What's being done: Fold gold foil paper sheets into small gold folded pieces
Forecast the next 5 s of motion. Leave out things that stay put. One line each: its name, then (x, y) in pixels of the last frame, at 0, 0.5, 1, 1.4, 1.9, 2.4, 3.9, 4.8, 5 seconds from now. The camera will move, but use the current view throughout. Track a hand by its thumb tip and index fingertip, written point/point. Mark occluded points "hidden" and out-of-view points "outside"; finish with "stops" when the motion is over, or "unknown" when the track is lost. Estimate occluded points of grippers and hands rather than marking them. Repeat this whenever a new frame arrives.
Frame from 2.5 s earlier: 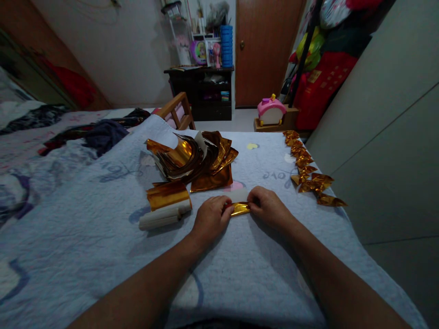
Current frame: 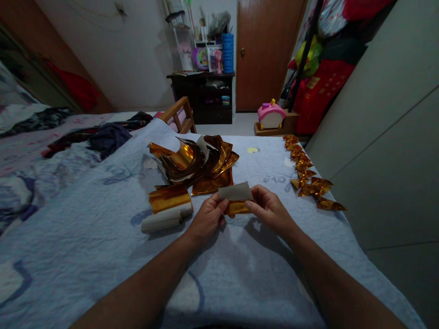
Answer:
left hand: (232, 199)/(235, 194) (230, 196)/(229, 196) (230, 198)/(231, 195) (230, 199)/(233, 191) (228, 198)/(231, 191) (229, 199)/(232, 191) (230, 200)/(232, 202) (227, 200)/(227, 198) (226, 199)/(227, 199)
right hand: (244, 203)/(246, 200) (244, 207)/(247, 207) (243, 205)/(249, 209) (243, 205)/(250, 211) (239, 210)/(237, 202) stops

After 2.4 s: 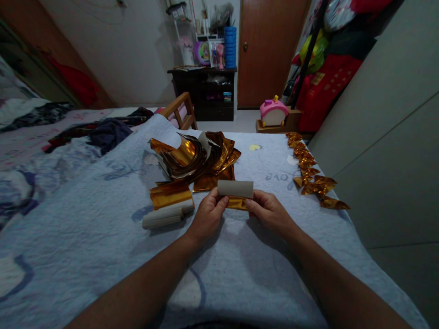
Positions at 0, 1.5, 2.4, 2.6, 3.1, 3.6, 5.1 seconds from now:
gold foil sheet with gray backing: (236, 196) (237, 197) (238, 196) (238, 196) (238, 195) (239, 199) (238, 206)
left hand: (231, 196)/(234, 189) (232, 197)/(234, 200) (229, 197)/(229, 195) (228, 197)/(229, 197) (228, 196)/(229, 198) (230, 202)/(227, 193) (234, 216)/(236, 215)
right hand: (244, 202)/(238, 201) (244, 203)/(236, 198) (244, 201)/(237, 198) (245, 201)/(237, 200) (246, 200)/(239, 201) (249, 200)/(247, 206) (244, 208)/(246, 208)

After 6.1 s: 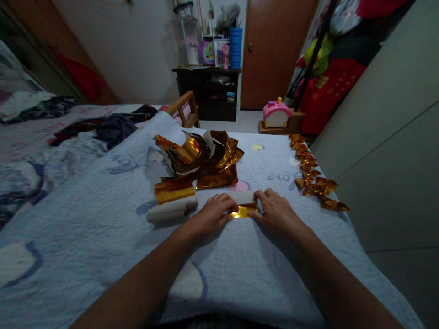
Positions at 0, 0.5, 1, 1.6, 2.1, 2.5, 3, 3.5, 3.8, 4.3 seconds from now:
left hand: (232, 216)/(238, 214) (235, 221)/(238, 214) (238, 220)/(238, 213) (236, 210)/(237, 212) (228, 206)/(230, 211) (238, 220)/(242, 219) (237, 215)/(239, 219) stops
right hand: (251, 211)/(255, 201) (261, 206)/(264, 203) (251, 214)/(247, 212) (251, 211)/(246, 211) (251, 214)/(246, 216) (249, 215)/(244, 218) (248, 213)/(245, 218) (246, 211)/(246, 216) stops

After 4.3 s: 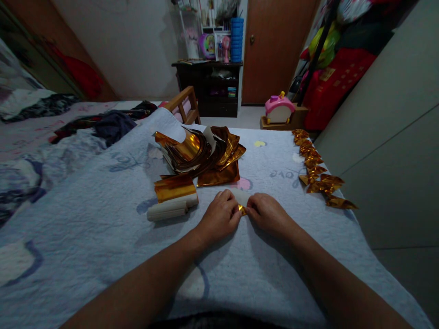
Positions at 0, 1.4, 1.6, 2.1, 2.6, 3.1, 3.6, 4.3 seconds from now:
left hand: (240, 210)/(238, 217) (241, 210)/(238, 213) (242, 210)/(238, 213) (241, 211)/(239, 212) (241, 211)/(239, 211) (241, 212)/(242, 211) (240, 213)/(242, 211) (240, 213)/(245, 189)
right hand: (248, 208)/(248, 212) (246, 206)/(248, 210) (246, 206)/(249, 211) (246, 207)/(248, 207) (243, 207)/(247, 205) (245, 207)/(245, 202) (253, 207)/(247, 199) (245, 210)/(244, 190)

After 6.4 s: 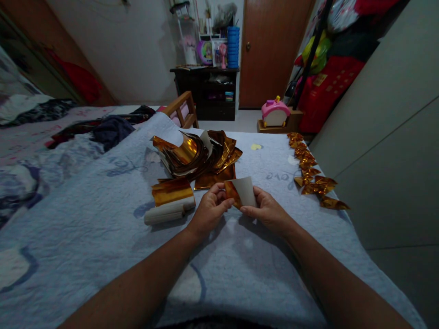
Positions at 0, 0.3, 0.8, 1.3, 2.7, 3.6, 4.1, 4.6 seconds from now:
gold foil sheet with gray backing: (241, 194) (244, 202) (244, 217) (238, 216) stops
left hand: (237, 199)/(233, 188) (238, 201)/(241, 193) (241, 208)/(244, 204) (234, 208)/(237, 205) (236, 209)/(239, 208) stops
right hand: (240, 209)/(237, 192) (247, 201)/(249, 192) (245, 201)/(249, 201) (247, 206)/(245, 207) (246, 210)/(240, 212) stops

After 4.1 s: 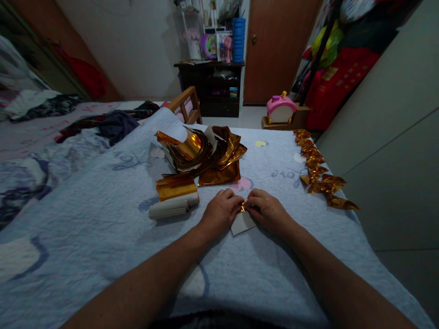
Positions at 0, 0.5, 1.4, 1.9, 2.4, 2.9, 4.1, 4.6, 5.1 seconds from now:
left hand: (241, 206)/(245, 205) (242, 206)/(245, 206) (244, 214)/(246, 210) (242, 213)/(244, 210) (242, 213)/(243, 213) (242, 211)/(244, 211) (238, 206)/(243, 201) (239, 208)/(241, 204) (240, 209)/(240, 206)
right hand: (249, 207)/(245, 211) (248, 207)/(244, 212) (260, 208)/(247, 206) (262, 209)/(253, 210) (247, 199)/(244, 188) (244, 197)/(243, 182) (247, 204)/(251, 202) (247, 206)/(247, 204) (248, 208)/(248, 207)

